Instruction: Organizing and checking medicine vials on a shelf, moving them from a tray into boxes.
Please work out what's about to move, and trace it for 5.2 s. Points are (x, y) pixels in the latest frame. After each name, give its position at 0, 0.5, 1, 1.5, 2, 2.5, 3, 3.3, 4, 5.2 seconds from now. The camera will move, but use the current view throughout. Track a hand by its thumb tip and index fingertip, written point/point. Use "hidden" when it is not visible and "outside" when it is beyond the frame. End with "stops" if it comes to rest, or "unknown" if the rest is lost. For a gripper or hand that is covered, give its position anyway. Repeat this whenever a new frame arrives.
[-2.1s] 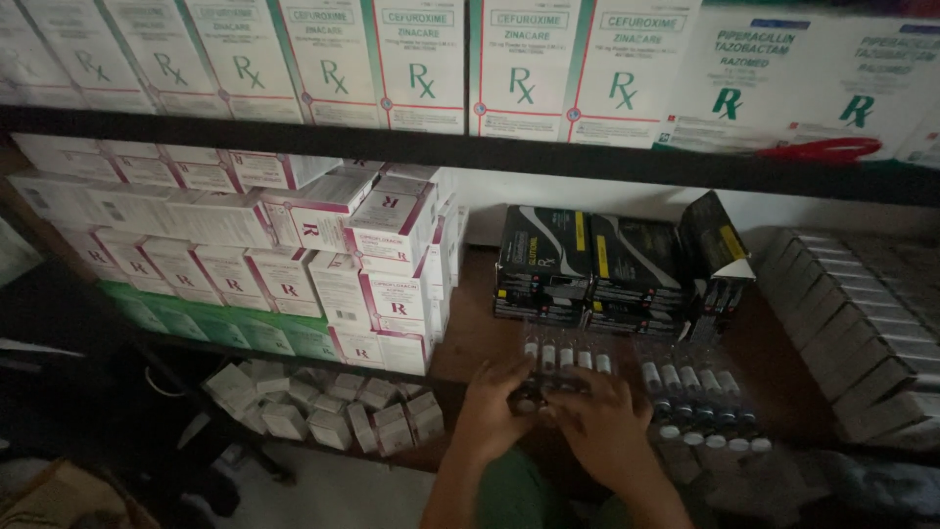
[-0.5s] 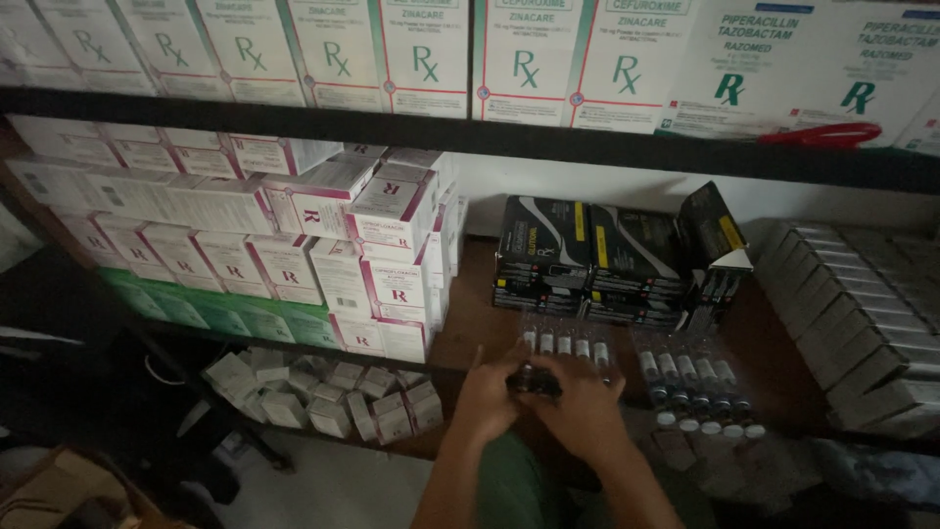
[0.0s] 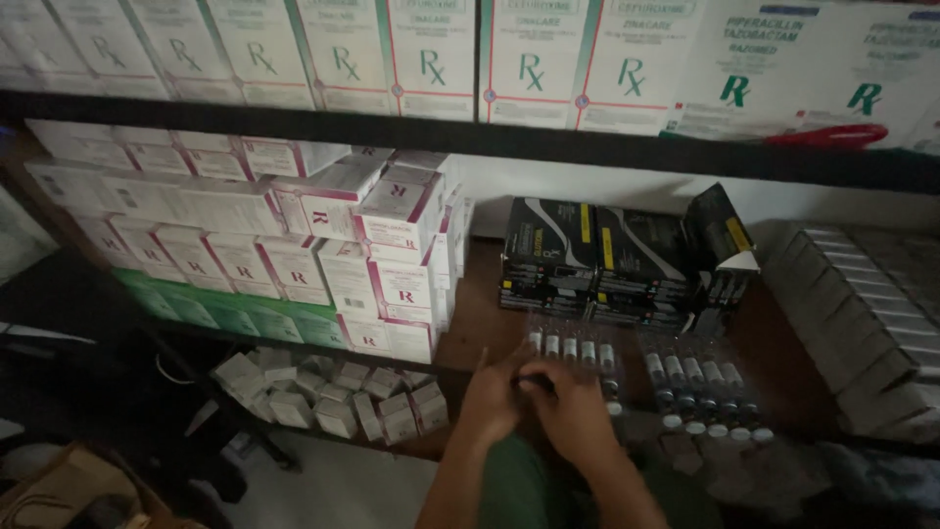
small glass vial with blue cap: (552, 373) (580, 360) (609, 322) (620, 317) (629, 315) stops
left hand: (528, 386)/(535, 348) (573, 387)/(561, 331) (607, 344)/(597, 313) (607, 336)/(610, 314) (614, 334)/(612, 302) (625, 342)/(617, 322) (619, 336)/(618, 310) (620, 335)/(619, 310) (615, 335)/(615, 312) (623, 334)/(624, 310)
right hand: (525, 385)/(528, 370) (602, 344)/(593, 342) (623, 337)/(626, 303) (630, 339)/(630, 311) (640, 335)/(633, 314) (650, 339)/(640, 315) (643, 337)/(643, 314) (649, 336)/(644, 313) (644, 339)/(639, 314) (645, 337)/(635, 317)

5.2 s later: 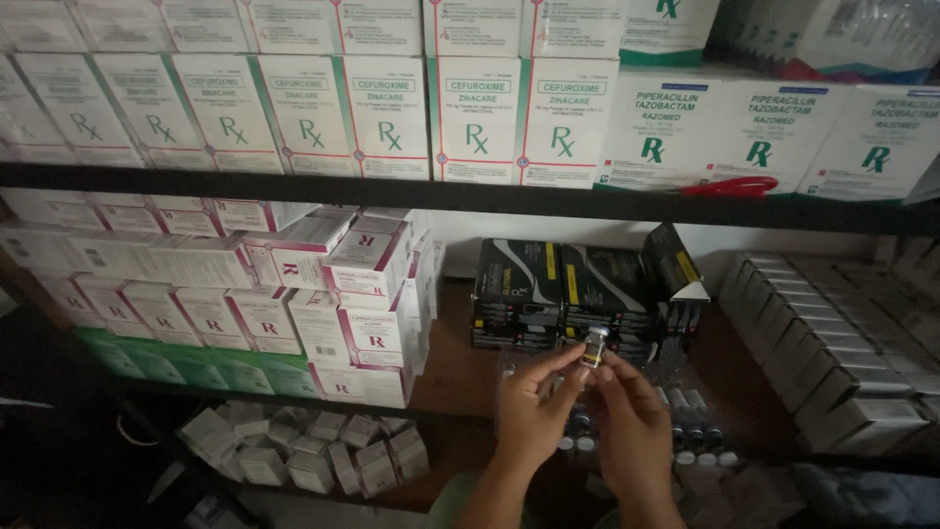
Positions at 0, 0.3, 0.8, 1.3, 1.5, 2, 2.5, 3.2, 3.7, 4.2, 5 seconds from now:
small glass vial with blue cap: (593, 347) (591, 343) (588, 344) (586, 344) (582, 343) (584, 344) (585, 343) (586, 344) (582, 347) (584, 347) (555, 363)
left hand: (585, 370)/(584, 347) (585, 368)/(581, 349) (582, 370)/(580, 348) (575, 366)/(579, 351) (577, 367)/(578, 349) (576, 366)/(573, 345) (572, 362)/(575, 348) (579, 368)/(574, 342) (580, 370)/(574, 342) (578, 371)/(573, 345) (546, 392)/(542, 359)
right hand: (607, 371)/(598, 352) (604, 369)/(595, 350) (606, 369)/(597, 349) (595, 369)/(596, 347) (601, 368)/(596, 348) (600, 370)/(594, 350) (599, 370)/(597, 350) (601, 369)/(593, 351) (597, 371)/(591, 358) (597, 370)/(585, 355) (559, 387)/(569, 347)

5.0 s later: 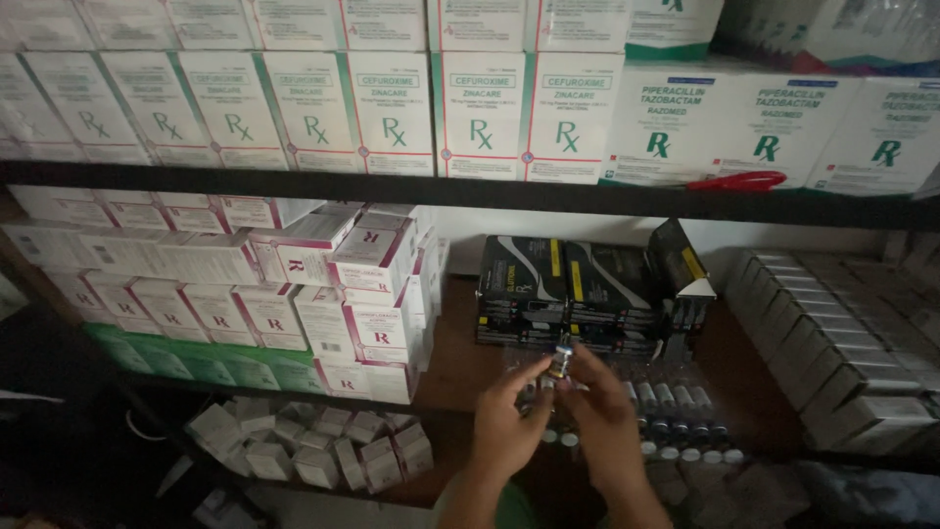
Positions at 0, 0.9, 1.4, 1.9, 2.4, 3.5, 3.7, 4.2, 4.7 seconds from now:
small glass vial with blue cap: (561, 361) (523, 398) (520, 402) (517, 410) (519, 408) hidden hidden hidden hidden
clear plastic tray of ampoules and vials: (561, 411) (561, 411) (561, 411) (561, 411) (561, 411) (574, 377) (602, 360) (711, 387) (755, 379)
black and yellow Glutionil box: (681, 285) (681, 285) (681, 285) (681, 285) (681, 285) (681, 285) (681, 285) (706, 269) (699, 275)
left hand: (552, 391)/(549, 357) (526, 427)/(508, 385) (524, 423)/(507, 396) (520, 426)/(508, 392) (525, 421)/(510, 390) (543, 432)/(520, 390) (566, 429)/(539, 369) (729, 342)/(729, 277) (717, 300)/(675, 248)
right hand: (565, 386)/(576, 346) (530, 409)/(535, 376) (528, 411)/(529, 392) (532, 414)/(531, 408) (532, 425)/(527, 410) (617, 451)/(599, 400) (614, 447)/(611, 397) (708, 467)/(724, 406) (761, 440)/(762, 407)

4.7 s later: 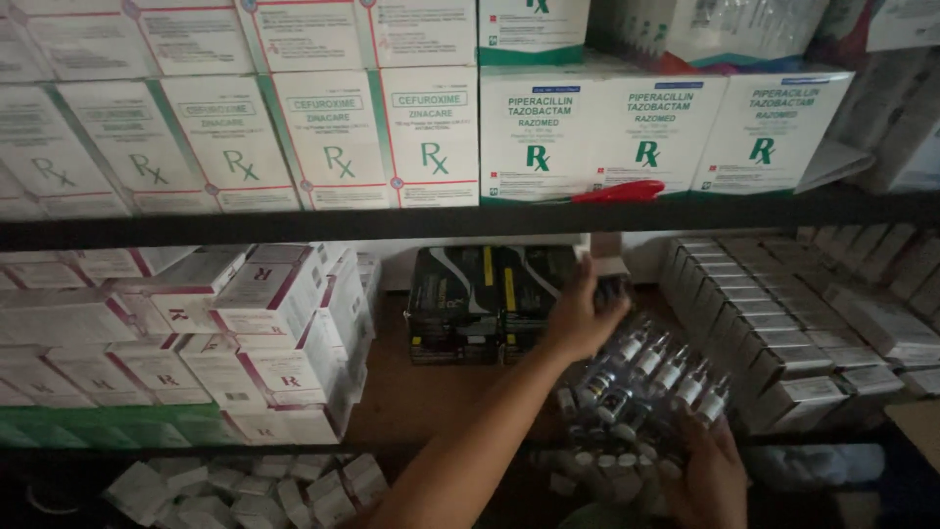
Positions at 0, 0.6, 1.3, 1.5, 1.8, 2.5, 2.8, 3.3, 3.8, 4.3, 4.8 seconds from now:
clear plastic tray of ampoules and vials: (646, 389) (626, 386) (622, 401) (614, 395) (606, 391) (608, 408) (594, 420) (581, 441) (548, 436) (529, 427) hidden
black and yellow Glutionil box: (605, 279) (455, 340) (470, 376) (452, 395) (439, 399) (474, 436) (470, 435) (467, 436) (466, 428) stops
left hand: (626, 301)/(585, 252) (444, 317)/(410, 272) (509, 325)/(497, 296) (522, 325)/(504, 317) (539, 329)/(523, 334) (528, 331)/(504, 350) (523, 330)/(499, 350) (536, 337)/(516, 353) (532, 323)/(516, 346) stops
right hand: (679, 434)/(680, 400) (662, 403)/(660, 388) (658, 415)/(660, 396) (649, 411)/(645, 392) (633, 471)/(638, 410) (629, 427)/(651, 409) (622, 442)/(629, 416) (627, 469)/(614, 443) (560, 439)/(591, 390) (537, 439)/(553, 394) (516, 443)/(533, 412)

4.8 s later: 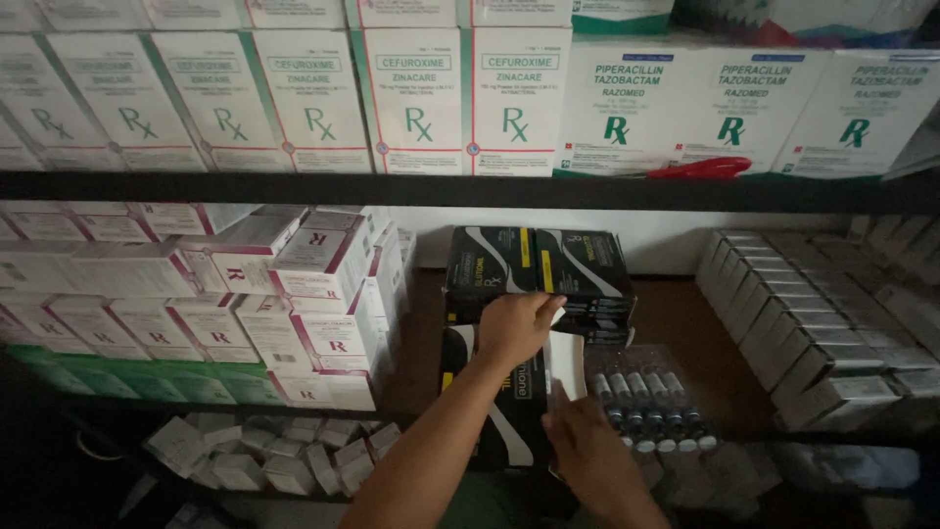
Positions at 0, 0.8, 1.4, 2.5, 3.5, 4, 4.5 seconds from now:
black and yellow Glutionil box: (502, 398) (502, 405) (478, 389) (475, 405) (492, 375) stops
left hand: (562, 301)/(542, 324) (560, 341)/(556, 308) (534, 477)/(511, 419) (462, 464)/(466, 453) (445, 396)/(430, 363) (448, 394)/(426, 353) (530, 471)/(516, 382)
right hand: (546, 418)/(562, 390) (535, 423)/(552, 394) (529, 431)/(540, 395) (569, 418)/(567, 401) (565, 416)/(571, 402) (680, 417)/(683, 405) (720, 466)/(735, 460)

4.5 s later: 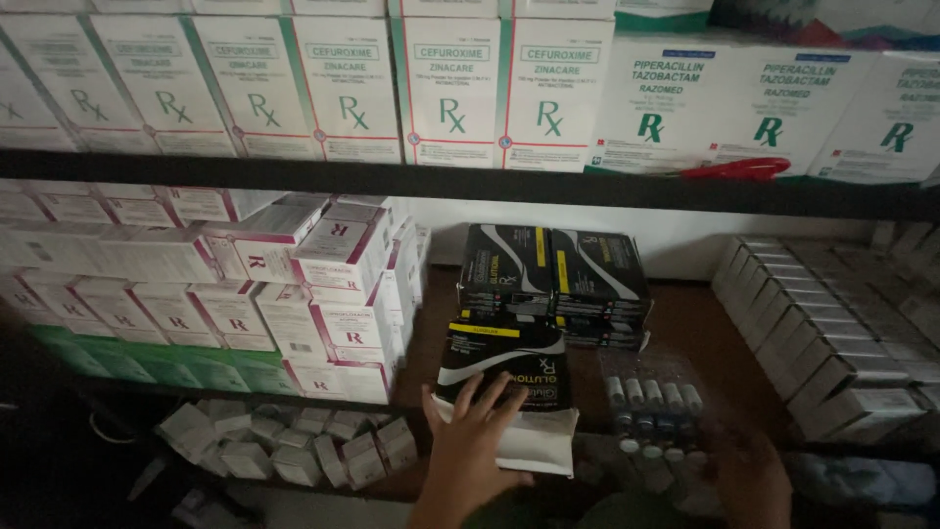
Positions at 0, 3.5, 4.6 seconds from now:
black and yellow Glutionil box: (505, 379) (681, 379) (672, 361)
clear plastic tray of ampoules and vials: (655, 410) hidden (744, 399)
left hand: (538, 481)/(526, 389) (658, 410)/(697, 414) (680, 422)/(674, 363)

